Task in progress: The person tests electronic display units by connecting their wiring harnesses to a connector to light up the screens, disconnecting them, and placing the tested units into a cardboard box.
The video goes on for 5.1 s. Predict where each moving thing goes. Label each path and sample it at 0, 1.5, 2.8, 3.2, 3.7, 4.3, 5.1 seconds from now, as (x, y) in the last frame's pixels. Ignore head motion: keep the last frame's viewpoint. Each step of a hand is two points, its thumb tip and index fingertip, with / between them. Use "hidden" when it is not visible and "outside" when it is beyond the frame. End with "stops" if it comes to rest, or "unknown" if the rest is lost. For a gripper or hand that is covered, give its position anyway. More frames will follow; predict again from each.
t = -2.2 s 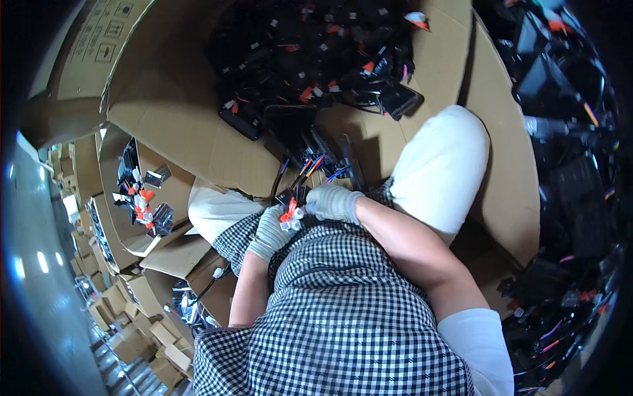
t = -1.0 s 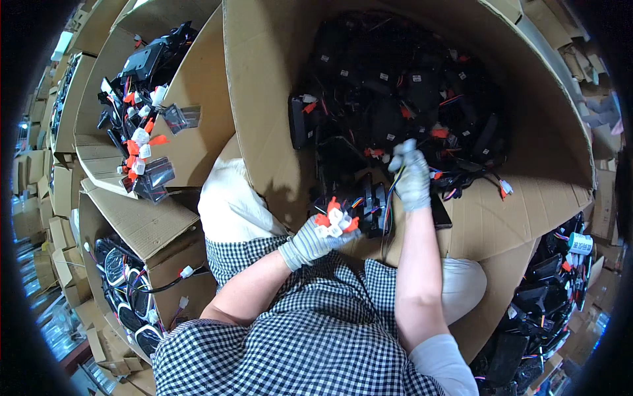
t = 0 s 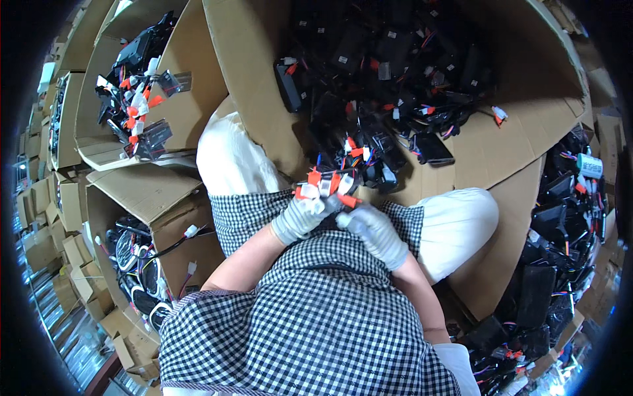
bunch of black display units with red and white plugs: (348, 166) (352, 166) (345, 175) (346, 146) (340, 157) (346, 170) (349, 164)
white test connector on a cable: (342, 218) hidden (336, 121) (404, 134) (363, 172) (365, 190) (356, 207)
left hand: (329, 201)/(342, 188) (339, 225)/(336, 219) (353, 219)/(358, 213) (335, 162)/(344, 155) (331, 163)/(334, 157) (348, 178)/(359, 165) (336, 222)/(337, 219)
right hand: (354, 218)/(342, 217) (390, 144)/(394, 132) (339, 128)/(338, 129) (408, 147)/(391, 142) (373, 184)/(353, 185) (367, 186)/(365, 194) (359, 202)/(360, 202)

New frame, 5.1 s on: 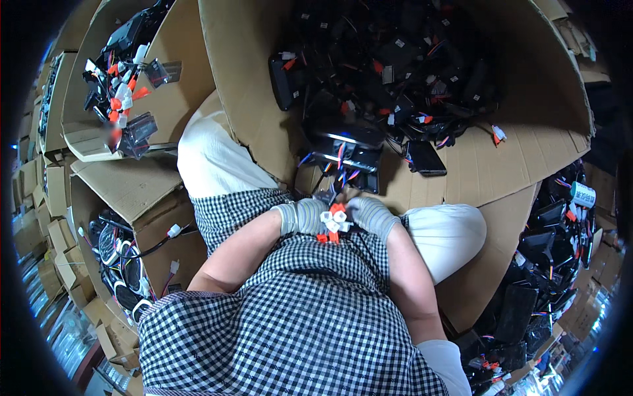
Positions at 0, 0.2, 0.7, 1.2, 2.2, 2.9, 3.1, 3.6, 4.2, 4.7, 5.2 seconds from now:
bunch of black display units with red and white plugs: (341, 168) (337, 166) (339, 167) (325, 179) (90, 91) (104, 85) (104, 83) (103, 85) (105, 77) stops
white test connector on a cable: (345, 213) (344, 210) (341, 202) (337, 192) (411, 175) (385, 178) (385, 177) (377, 179) (374, 176) (381, 182) (406, 173)
left hand: (323, 226)/(324, 223) (331, 230)/(334, 228) (338, 240)/(339, 235) (339, 188)/(342, 181) unknown
right hand: (348, 208)/(349, 208) (382, 165)/(385, 165) (367, 144)/(373, 133) (364, 217)/(357, 218) (407, 193)/(401, 182) (394, 193)/(388, 184) (390, 191)/(383, 182) (382, 187)/(375, 190) (377, 188)/(371, 186) (386, 193)/(381, 184) (412, 179)/(398, 178)

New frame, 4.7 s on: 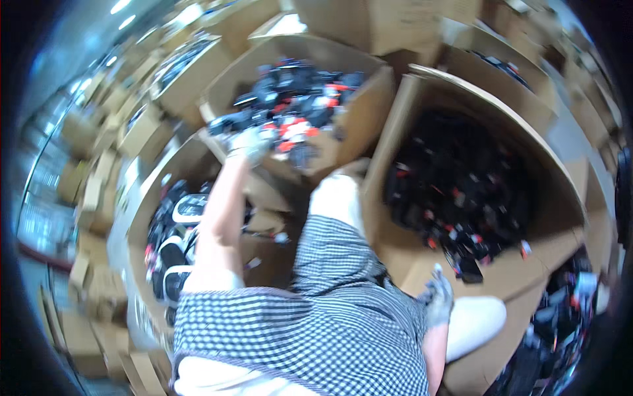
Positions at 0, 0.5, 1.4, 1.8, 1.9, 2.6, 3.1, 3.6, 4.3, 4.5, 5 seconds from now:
white test connector on a cable: (437, 269) (460, 258) (459, 250) (454, 247) (454, 248) (433, 268) (409, 281) (408, 286) (386, 305) (388, 291) (381, 287)
black display unit with wiring harness: hidden hidden (415, 217) (407, 246) (418, 251) (416, 226) (417, 243) (419, 242) (412, 261) (420, 242) (407, 242)
left hand: (272, 133)/(268, 130) (316, 147)/(320, 125) (408, 242)/(407, 238) (416, 287)/(421, 280) (414, 248)/(414, 249) (408, 254)/(405, 258) (394, 280)/(394, 277) (395, 285)/(400, 281) (405, 262)/(400, 253) (407, 249)/(413, 237) (380, 247)/(396, 247)
right hand: (439, 277)/(436, 272) (464, 261)/(453, 263) (460, 254)/(451, 253) (455, 251)/(446, 252) (456, 251)/(447, 252) (440, 270)/(429, 273) (411, 285)/(407, 289) (402, 291)/(394, 289) (393, 302)/(383, 308) (396, 296)/(387, 299) (382, 288)/(383, 293)

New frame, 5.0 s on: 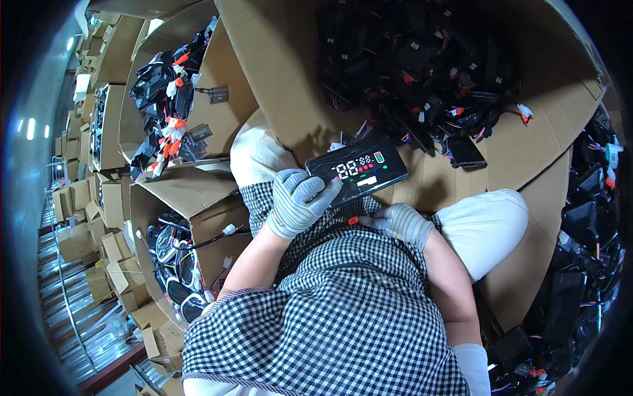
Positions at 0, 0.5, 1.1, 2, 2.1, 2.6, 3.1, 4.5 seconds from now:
white test connector on a cable: (366, 221) (407, 177) (318, 149) (379, 181) (377, 183) (328, 180) (288, 196) hidden
black display unit with wiring harness: (358, 170) (184, 123) (155, 149) stops
black display unit with wiring harness: hidden (410, 140) (410, 140) (410, 140) (333, 135) (331, 137) (335, 142) (343, 157)
left hand: (326, 192)/(338, 188) (160, 183)/(149, 160) (101, 208)/(103, 180) (233, 152)/(213, 134) (242, 140)/(225, 125) (246, 177)/(237, 161) (267, 203)/(266, 188) (336, 135)/(331, 126)
right hand: (365, 225)/(375, 224) (407, 185)/(407, 185) (327, 164)/(321, 154) (380, 191)/(380, 182) (381, 191)/(381, 181) (330, 189)/(327, 196) (290, 202)/(296, 208) (274, 218)/(271, 217)

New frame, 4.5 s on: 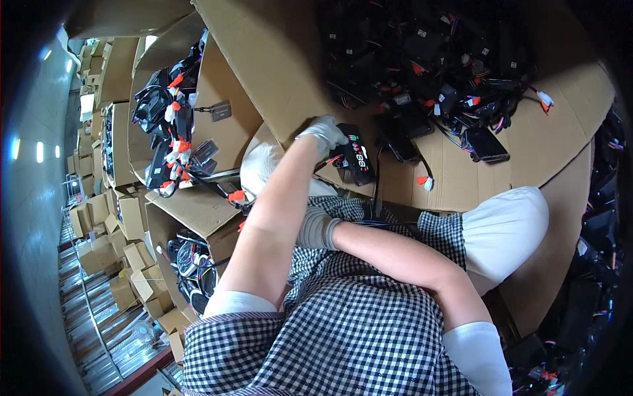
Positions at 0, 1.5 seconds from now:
black display unit with wiring harness: (354, 155) (107, 135)
left hand: (343, 136)/(337, 126) (133, 144)/(132, 137)
right hand: (283, 228)/(280, 227) (364, 211)/(364, 214)

